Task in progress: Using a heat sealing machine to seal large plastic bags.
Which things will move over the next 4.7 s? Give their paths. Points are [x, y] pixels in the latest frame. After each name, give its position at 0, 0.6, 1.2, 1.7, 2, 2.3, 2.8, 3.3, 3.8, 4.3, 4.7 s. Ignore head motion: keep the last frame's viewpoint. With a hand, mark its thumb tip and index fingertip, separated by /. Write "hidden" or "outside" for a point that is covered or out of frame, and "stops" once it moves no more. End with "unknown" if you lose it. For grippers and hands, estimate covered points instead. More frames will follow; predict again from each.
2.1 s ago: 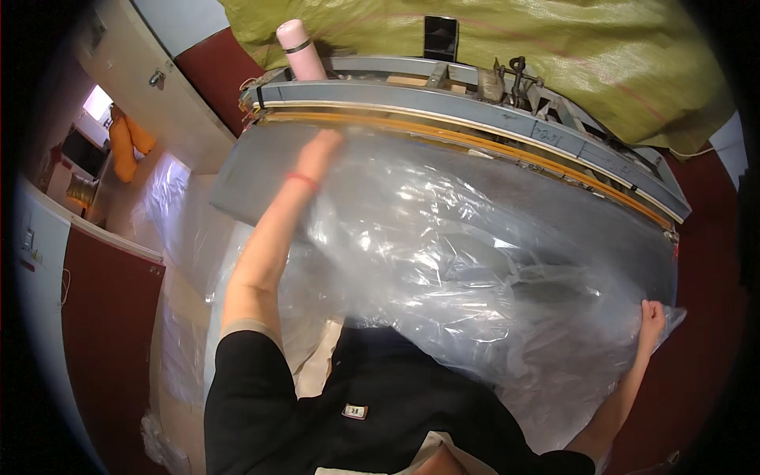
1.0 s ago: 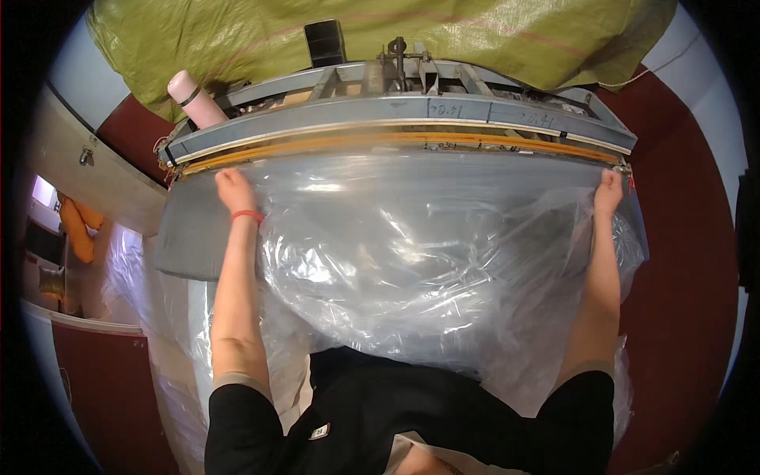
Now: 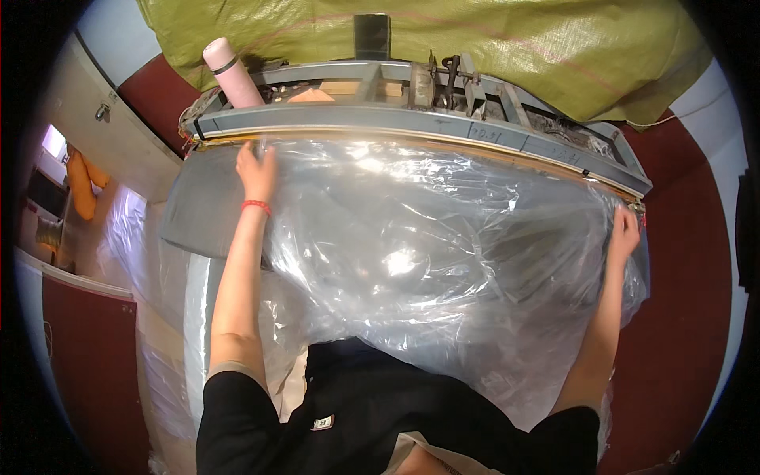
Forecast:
large clear plastic bag: [433, 255] [376, 305] [419, 306] [349, 280] [383, 257] [413, 289] [442, 291] [471, 326] [414, 288] [411, 300] [413, 279]
left hand: [264, 149]/[248, 143] [343, 222]/[357, 223] [326, 321]/[330, 313] [131, 222]/[122, 226] [218, 203]/[199, 185] [190, 183]/[185, 182] [475, 351]/[481, 335] [378, 348]/[376, 327] [226, 279]/[220, 262] [206, 266]/[206, 259] [261, 176]/[258, 174]
right hand: [622, 211]/[620, 217] [558, 283]/[562, 284] [507, 177]/[496, 178] [638, 231]/[633, 231] [639, 261]/[639, 267] [638, 264]/[639, 264] [639, 260]/[637, 267] [637, 260]/[636, 265] [639, 259]/[640, 265] [639, 260]/[639, 266] [651, 270]/[645, 269]

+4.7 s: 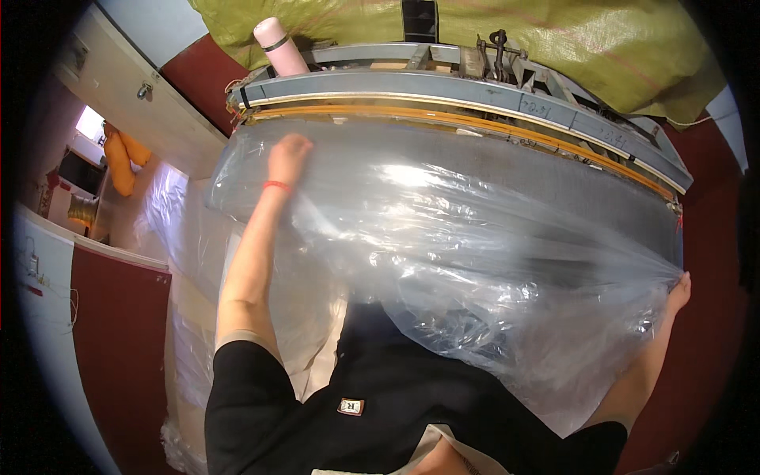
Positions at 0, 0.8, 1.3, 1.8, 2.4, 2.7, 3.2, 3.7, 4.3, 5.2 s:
large clear plastic bag: [457, 255] [473, 247] [482, 226] [475, 224] [430, 214] [435, 234] [484, 255] [480, 264] stops
left hand: [309, 146]/[306, 144] [315, 133]/[312, 133] [264, 118]/[264, 125] [258, 119]/[261, 123] [220, 144]/[217, 144] [278, 200]/[269, 180] [327, 232]/[328, 216] [355, 238]/[358, 246] [344, 202]/[344, 203] [335, 156]/[328, 157]
right hand: [688, 272]/[683, 272] [695, 289]/[689, 290] [668, 193]/[666, 196] [677, 203]/[678, 205] [502, 141]/[509, 140] [603, 198]/[607, 204] [658, 254]/[661, 263] [659, 255]/[661, 264] [658, 254]/[659, 263] [665, 257]/[665, 263]

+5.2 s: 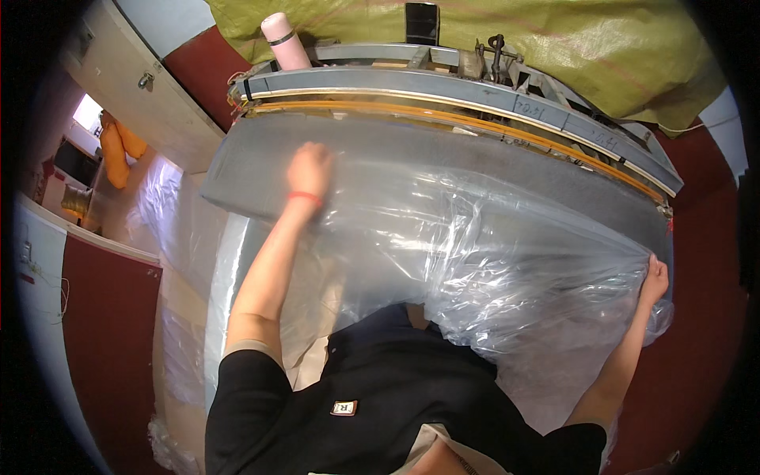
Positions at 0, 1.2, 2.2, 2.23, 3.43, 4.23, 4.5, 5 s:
large clear plastic bag: [469, 255] [472, 219] [531, 286] [532, 290] hidden hidden hidden hidden
large clear plastic bag: hidden hidden hidden hidden [237, 289] [242, 303] [256, 299] [286, 290]
left hand: [330, 152]/[323, 152] [295, 105]/[293, 111] [411, 298]/[416, 291] [431, 305]/[437, 295] [245, 244]/[240, 232] [358, 326]/[356, 325] [387, 318]/[384, 300] [398, 246]/[383, 241]
right hand: [654, 256]/[654, 262] [644, 187]/[643, 191] [596, 410]/[603, 414] [595, 417]/[601, 421] [639, 354]/[646, 354] [355, 311]/[334, 276] [418, 295]/[414, 290] [552, 312]/[556, 303]

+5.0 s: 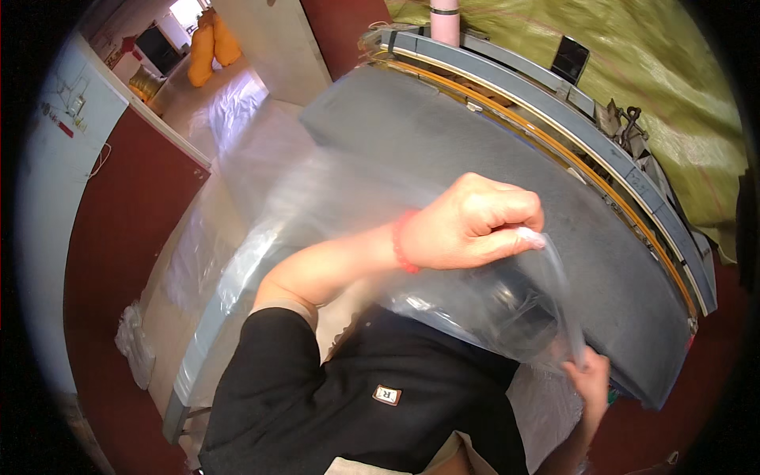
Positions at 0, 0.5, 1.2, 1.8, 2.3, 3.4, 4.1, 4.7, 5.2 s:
large clear plastic bag: [368, 243] [455, 265] [517, 255] [551, 266] [533, 243] [443, 217] [351, 145] hidden hidden
large clear plastic bag: hidden hidden hidden hidden hidden [240, 284] [256, 244] [581, 274] [549, 310]
left hand: [535, 251]/[523, 240] [289, 99]/[295, 95] [403, 103]/[392, 99] [383, 100]/[380, 83] [350, 72]/[344, 59] [186, 321]/[190, 320] [432, 184]/[449, 169] [490, 20]/[490, 27] [467, 141]/[459, 147]
right hand: [577, 369]/[584, 362] [657, 420]/[658, 416] [648, 395]/[655, 383] [655, 347]/[666, 345] [655, 333]/[673, 329] [657, 261]/[668, 247] [437, 262]/[441, 223] [669, 392]/[671, 391] [653, 368]/[659, 371]

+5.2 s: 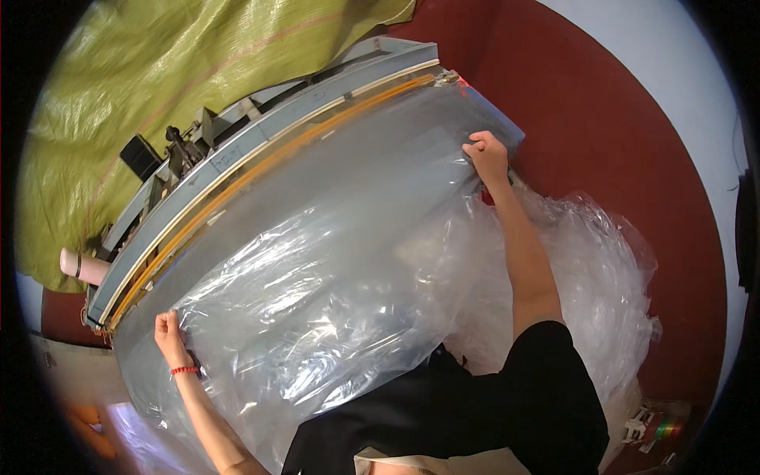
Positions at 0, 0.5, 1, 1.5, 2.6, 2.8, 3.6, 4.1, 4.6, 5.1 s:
large clear plastic bag: [327, 297] [321, 290] [309, 286] [302, 325] [312, 322] [313, 323] [290, 340] [289, 270] [280, 255] [244, 295]
left hand: [172, 311]/[175, 321] [169, 313]/[173, 323] [170, 313]/[174, 322] [190, 366]/[191, 362] [185, 381]/[169, 370] [188, 381]/[173, 371] [169, 354]/[165, 356] [119, 312]/[125, 318] [122, 310]/[125, 314] [126, 318]/[126, 316]
right hand: [466, 148]/[474, 139] [441, 147]/[454, 137] [426, 130]/[438, 128] [468, 113]/[469, 110] [485, 102]/[497, 105] [485, 101]/[496, 105] [530, 104]/[533, 105] [457, 78]/[462, 85] [441, 73]/[444, 76] [373, 58]/[378, 52]

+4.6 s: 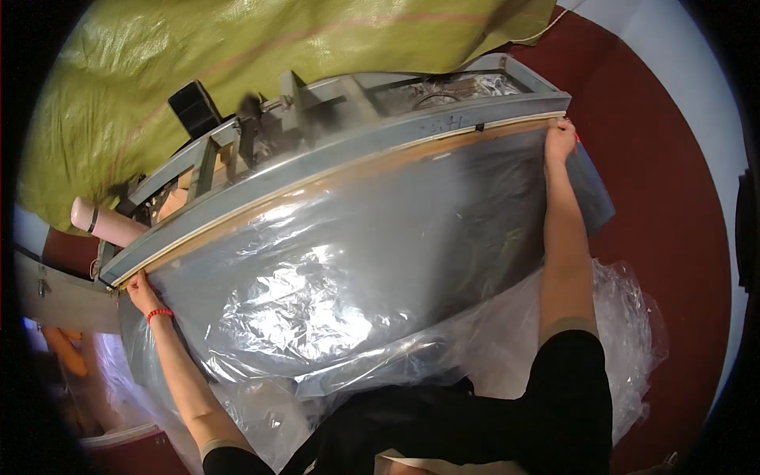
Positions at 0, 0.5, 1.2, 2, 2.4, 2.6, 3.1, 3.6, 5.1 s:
large clear plastic bag: [350, 273] [303, 317] [273, 382] [342, 358] [381, 321] [378, 308] [453, 314] [346, 369] [352, 315]
left hand: [139, 266]/[141, 270] [142, 284]/[143, 281] [200, 416]/[202, 414] [143, 315]/[132, 307] [125, 300]/[121, 301] [197, 250]/[198, 246] [530, 263]/[527, 256] [165, 409]/[164, 393] [143, 278]/[147, 281]
right hand: [560, 119]/[561, 122] [523, 89]/[528, 84] [282, 241]/[290, 237] [613, 183]/[612, 191] [601, 180]/[606, 182] [598, 175]/[601, 178] [597, 175]/[596, 176] [599, 172]/[601, 171] [624, 154]/[622, 149]

